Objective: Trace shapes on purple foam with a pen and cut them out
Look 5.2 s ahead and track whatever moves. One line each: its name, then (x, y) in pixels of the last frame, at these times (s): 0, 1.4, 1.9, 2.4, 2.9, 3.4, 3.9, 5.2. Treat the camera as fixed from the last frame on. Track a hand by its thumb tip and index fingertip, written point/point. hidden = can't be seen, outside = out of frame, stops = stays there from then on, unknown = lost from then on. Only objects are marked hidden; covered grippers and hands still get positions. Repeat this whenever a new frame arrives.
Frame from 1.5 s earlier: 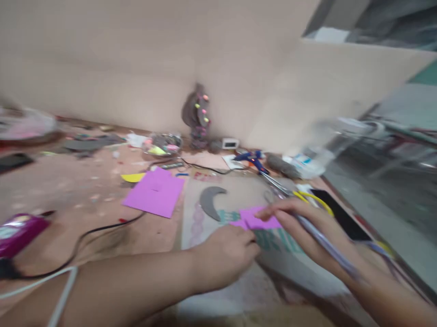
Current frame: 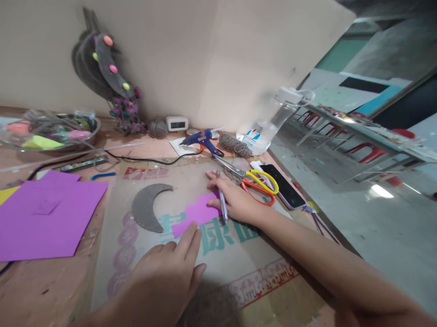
purple pen: (222, 200) (280, 184) (264, 196) (256, 190) (254, 209) (222, 197) (227, 194) (224, 188)
small purple foam piece: (198, 213) (207, 212) (207, 212) (207, 212) (194, 209) (184, 212) stops
orange and yellow scissors: (250, 180) (266, 176) (251, 183) (243, 178) (245, 182) stops
right hand: (206, 207)/(206, 193) (260, 178)/(266, 172) (252, 192)/(256, 183) (246, 185)/(250, 184) (222, 194)/(209, 198) (186, 198)/(202, 197) (190, 194)/(204, 198) (192, 190)/(204, 194)

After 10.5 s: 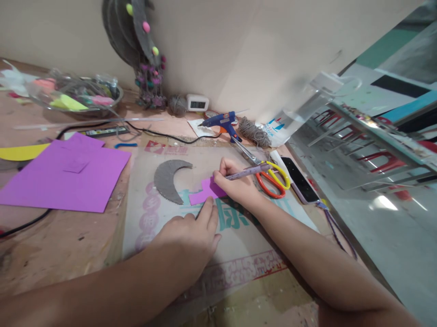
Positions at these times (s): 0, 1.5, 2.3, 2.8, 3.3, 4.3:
right hand: (214, 173)/(224, 176) (205, 175)/(218, 180) (215, 173)/(227, 179) (212, 176)/(223, 181) (212, 178)/(224, 182) (217, 173)/(227, 178)

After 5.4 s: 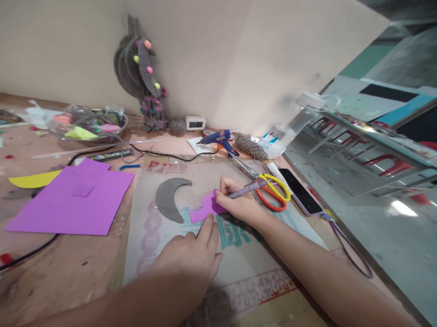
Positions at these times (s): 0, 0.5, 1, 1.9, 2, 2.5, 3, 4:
purple pen: (246, 190) (257, 179) (268, 154) (241, 171) (245, 169) (229, 203) (226, 199) (222, 197)
left hand: (210, 249)/(213, 224) (208, 249)/(214, 225) (223, 255)/(223, 226) (222, 255)/(217, 225) (222, 255)/(217, 223) (224, 254)/(217, 221) (222, 251)/(217, 219) (221, 249)/(217, 220)
right hand: (215, 193)/(226, 197) (232, 168)/(238, 179) (265, 156)/(256, 156) (253, 171)/(244, 162) (251, 171)/(242, 162) (220, 212)/(218, 209) (219, 208)/(222, 206) (219, 207)/(222, 206)

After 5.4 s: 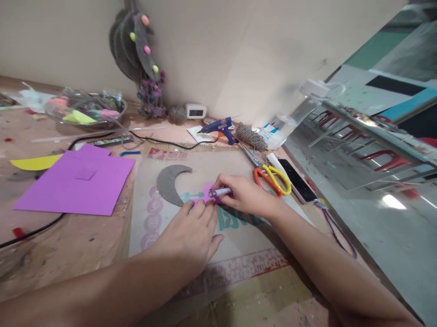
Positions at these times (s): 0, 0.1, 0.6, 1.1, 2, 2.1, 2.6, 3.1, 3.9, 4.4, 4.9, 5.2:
purple pen: (220, 192) (219, 189) (232, 168) (252, 177) (246, 176) stops
small gray eraser: (212, 195) (214, 191) (221, 171) (214, 169) stops
right hand: (220, 194)/(216, 192) (221, 193)/(216, 191) (228, 168)/(224, 166) (240, 160)/(224, 170) (214, 178)/(226, 183) (214, 178)/(225, 183) (213, 178)/(224, 184) (213, 178)/(224, 184) (214, 178)/(225, 184) (215, 180)/(227, 184) stops

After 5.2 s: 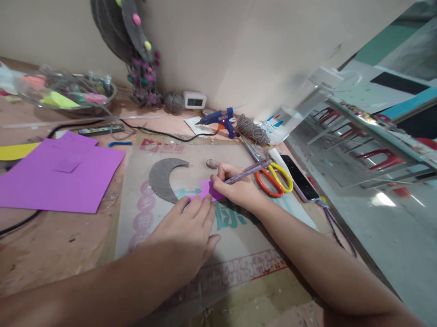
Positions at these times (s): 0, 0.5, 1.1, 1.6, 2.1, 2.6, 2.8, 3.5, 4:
purple pen: (245, 173) (245, 175) (263, 172) (266, 170) (254, 172) stops
right hand: (212, 178)/(225, 182) (214, 176)/(225, 182) (222, 164)/(233, 169) (241, 154)/(226, 163) (218, 171)/(230, 177) (219, 173)/(230, 178) (218, 173)/(229, 178) (219, 176)/(231, 179) (218, 172)/(229, 178)

